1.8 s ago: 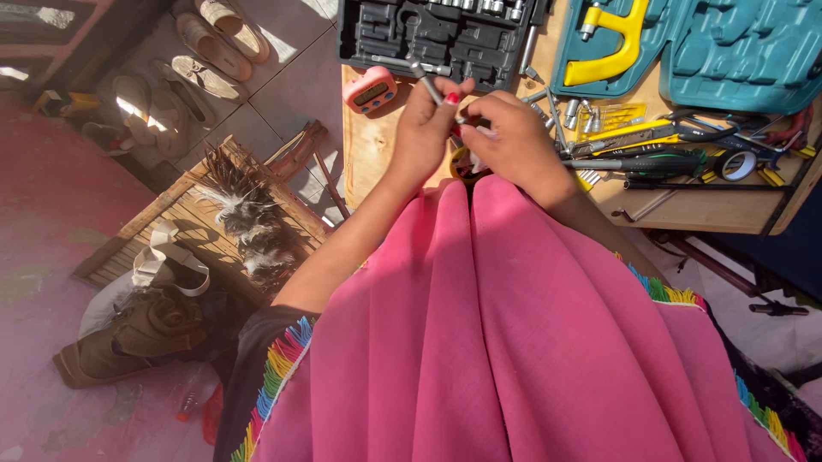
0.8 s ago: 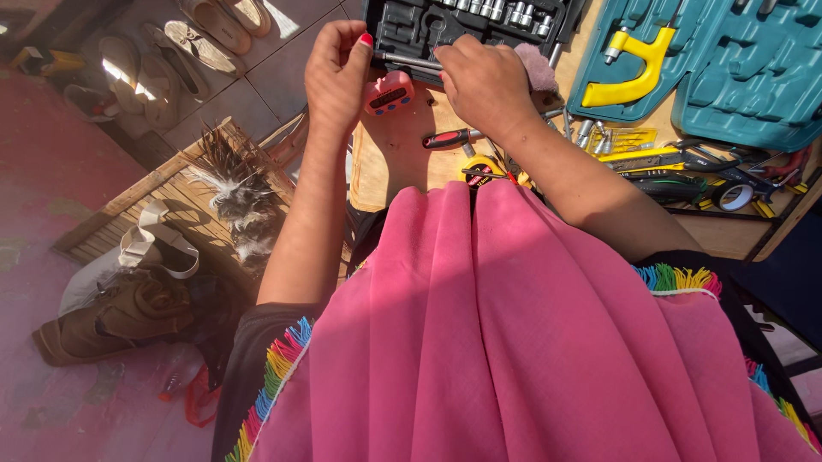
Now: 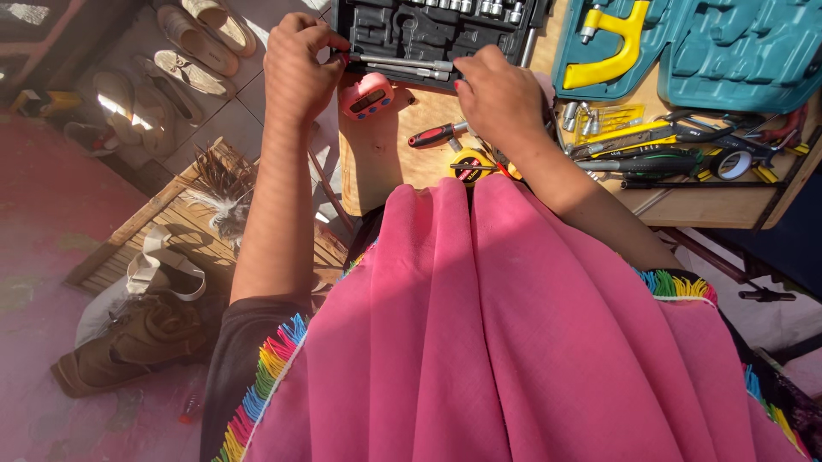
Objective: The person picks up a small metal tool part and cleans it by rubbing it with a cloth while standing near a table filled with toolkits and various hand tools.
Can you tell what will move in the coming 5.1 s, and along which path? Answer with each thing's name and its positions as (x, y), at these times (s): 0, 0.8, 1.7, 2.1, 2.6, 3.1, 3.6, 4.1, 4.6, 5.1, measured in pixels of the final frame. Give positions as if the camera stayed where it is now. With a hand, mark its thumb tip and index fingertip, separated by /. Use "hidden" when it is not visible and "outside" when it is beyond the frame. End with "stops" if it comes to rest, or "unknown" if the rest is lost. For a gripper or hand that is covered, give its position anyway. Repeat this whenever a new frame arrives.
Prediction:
steel socket extension bar: (401, 62) (396, 55) (396, 53) (402, 56) (402, 56) (394, 53) (395, 53) (391, 48) (377, 76) (377, 76)
pink-grey cleaning cloth: (543, 92) (536, 91) (535, 93) (538, 94) (477, 125) (479, 131) (537, 100) (533, 90) (527, 102) (559, 139)
left hand: (342, 60)/(342, 44) (312, 37)/(308, 14) (342, 45)/(338, 33) (398, 83)/(390, 51) (402, 81)/(388, 67) (338, 53)/(324, 22) (329, 52)/(321, 27) (327, 52)/(320, 31) (330, 51)/(318, 30) (316, 69)/(305, 46)
right hand: (458, 84)/(457, 64) (450, 72)/(453, 67) (455, 80)/(443, 65) (461, 81)/(449, 60) (483, 80)/(481, 57) (484, 94)/(483, 72) (458, 88)/(455, 61) (449, 68)/(451, 57) (452, 76)/(452, 54) (600, 90)/(598, 76)

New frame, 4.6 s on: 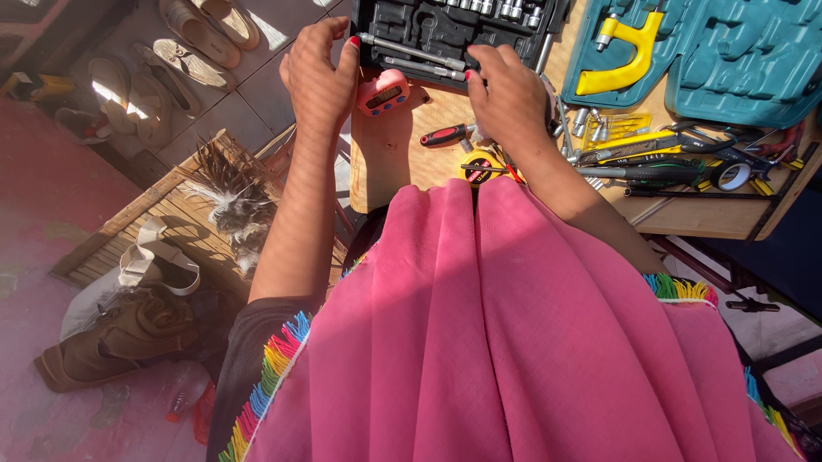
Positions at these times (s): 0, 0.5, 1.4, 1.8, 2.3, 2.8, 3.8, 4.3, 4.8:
thin sliding T-handle bar: (488, 168) (488, 168) (488, 168) (488, 168) hidden hidden (598, 155) (478, 176) (466, 170)
pink-grey cleaning cloth: (545, 105) (574, 143) (544, 185) (581, 192) (561, 200) (568, 224) (541, 181) (478, 207) (494, 200)
left hand: (352, 43)/(342, 21) (337, 60)/(328, 36) (336, 95)/(328, 73) (335, 102)/(327, 80) (340, 104)/(333, 84) (342, 100)/(339, 80) (409, 147)/(412, 126) (441, 179)/(449, 173) (432, 172)/(431, 166)
right hand: (472, 76)/(473, 53) (618, 97)/(617, 83) (566, 148)/(575, 135) (525, 146)/(527, 145) (500, 167)/(505, 167) (603, 195)/(604, 194) (573, 146)/(577, 146) (477, 183)/(474, 175) (501, 174)/(502, 168)

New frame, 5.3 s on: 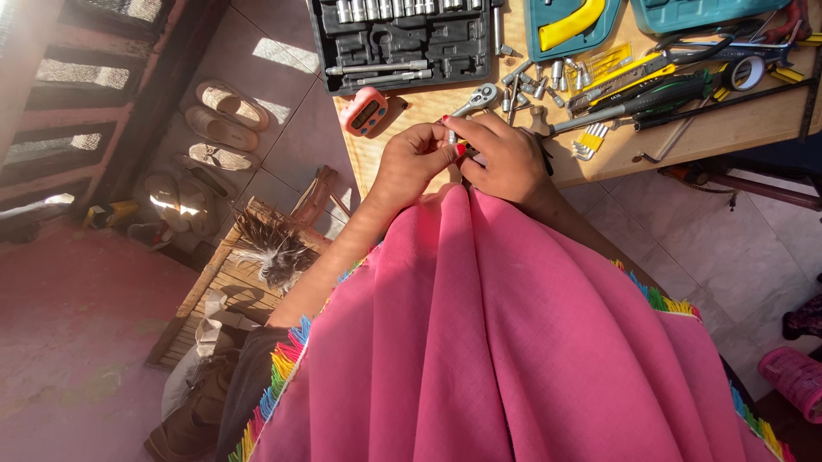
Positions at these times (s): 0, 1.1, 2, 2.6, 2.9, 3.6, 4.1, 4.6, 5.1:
steel socket extension bar: (376, 68) (399, 60) (348, 55) (391, 79) (391, 77) (389, 75) (388, 76) (389, 82) (447, 101)
thin sliding T-handle bar: (452, 136) (484, 69) (422, 55) (428, 53) (427, 53) (427, 49) (426, 49) (427, 56) (419, 47)
pink-grey cleaning cloth: (478, 160) (513, 111) (464, 110) (476, 109) (473, 111) (486, 103) (482, 102) (480, 110) (482, 135)
left hand: (454, 148)/(456, 140) (395, 91)/(386, 62) (381, 52)/(367, 53) (419, 86)/(414, 57) (416, 74)/(411, 68) (417, 80)/(413, 56) (418, 80)/(413, 52) (417, 78)/(411, 57) (435, 114)/(430, 108)
right hand: (465, 156)/(449, 118) (522, 71)/(520, 49) (458, 67)/(453, 36) (468, 61)/(460, 49) (470, 71)/(459, 53) (463, 57)/(461, 48) (464, 50)/(460, 44) (457, 55)/(463, 54) (459, 110)/(456, 99)

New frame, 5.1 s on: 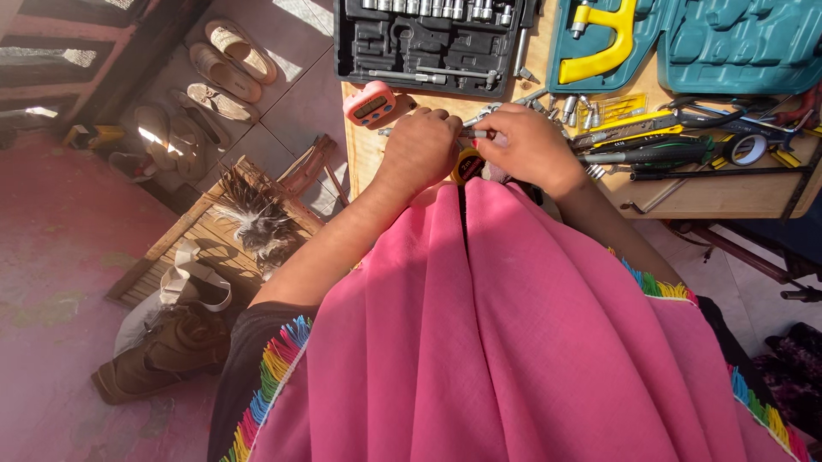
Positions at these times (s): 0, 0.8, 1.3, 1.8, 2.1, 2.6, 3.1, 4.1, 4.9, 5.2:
steel socket extension bar: (470, 133) (467, 60) (481, 66) (461, 63) (448, 67) (454, 69) (447, 69) (433, 64) (435, 83) (435, 83)
pink-grey cleaning cloth: (498, 172) (522, 116) (534, 121) (526, 118) (512, 116) (542, 100) (570, 83) (541, 74) (569, 139) (566, 142)
left hand: (454, 140)/(451, 133) (339, 73)/(325, 54) (338, 82)/(327, 67) (339, 83)/(328, 70) (341, 82)/(330, 69) (341, 81)/(331, 67) (343, 84)/(335, 71) (411, 85)/(413, 65) (356, 116)/(347, 94) (365, 137)/(360, 115)
right hand: (480, 143)/(478, 131) (514, 73)/(513, 64) (529, 78)/(524, 69) (511, 69)/(508, 59) (490, 73)/(491, 67) (550, 55)/(537, 48) (488, 75)/(490, 73) (464, 83)/(447, 68) (592, 122)/(596, 113) (600, 133)/(602, 126)

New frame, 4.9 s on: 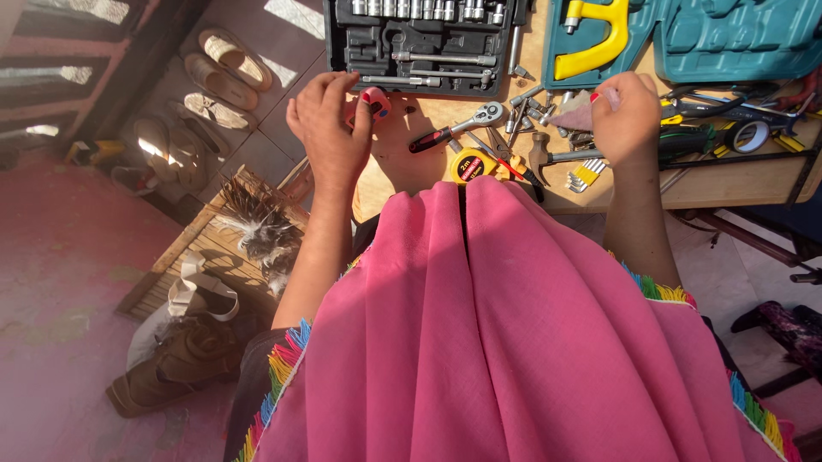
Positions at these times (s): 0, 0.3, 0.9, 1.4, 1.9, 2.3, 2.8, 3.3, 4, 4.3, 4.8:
pink-grey cleaning cloth: (581, 114) (579, 117) (489, 176) (506, 178) (545, 188) (610, 184) (651, 147) (658, 155) (646, 158) stops
left hand: (364, 101)/(354, 79) (375, 122)/(369, 99) (474, 191)/(480, 181) (482, 187)/(476, 196) (560, 221)/(564, 219) (561, 208)/(562, 186) (519, 186)/(509, 169) (556, 187)/(548, 167) (493, 124)/(487, 119) (515, 120)/(503, 122) (529, 117)/(516, 115)
right hand: (604, 95)/(609, 85) (614, 106)/(616, 98) (508, 176)/(518, 139) (516, 197)/(516, 172) (541, 243)/(579, 179) (633, 196)/(620, 190) (694, 147)/(672, 131) (708, 158)/(677, 139) (692, 160)/(667, 141) (690, 162)/(668, 143) (691, 163)/(674, 144)

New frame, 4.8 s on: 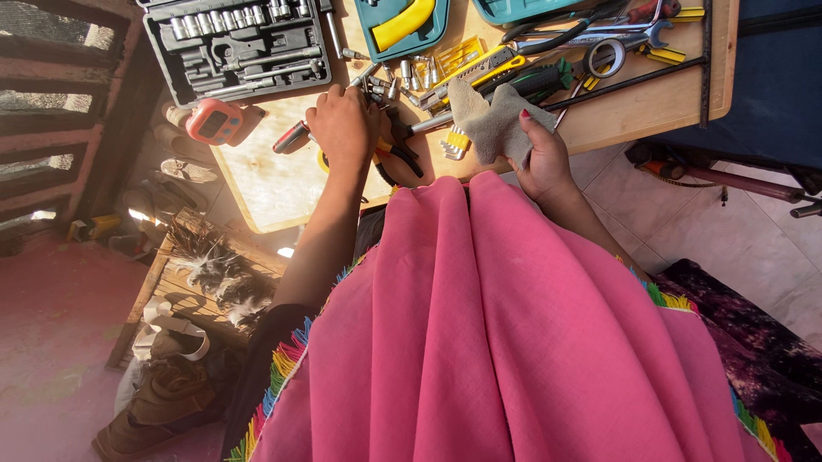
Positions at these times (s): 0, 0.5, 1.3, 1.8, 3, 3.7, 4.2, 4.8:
pink-grey cleaning cloth: (496, 122) (502, 122) (505, 120) (494, 92) (537, 44) (463, 135) (447, 159) (440, 136)
small metal tool bit: hidden hidden (389, 104) (488, 114) (486, 40) hidden hidden (411, 151)
left hand: (373, 106)/(358, 106) (355, 89)/(349, 87) (381, 118)/(381, 117) (486, 132)/(494, 131) (471, 51)/(487, 51) (447, 144)/(456, 146) (430, 149)/(435, 164) (407, 151)/(410, 142)
right hand: (526, 115)/(513, 102) (534, 114)/(520, 102) (541, 113)/(524, 103) (574, 108)/(507, 102) (558, 79)/(532, 52) (468, 150)/(469, 137) (452, 173)/(457, 156) (441, 163)/(430, 133)

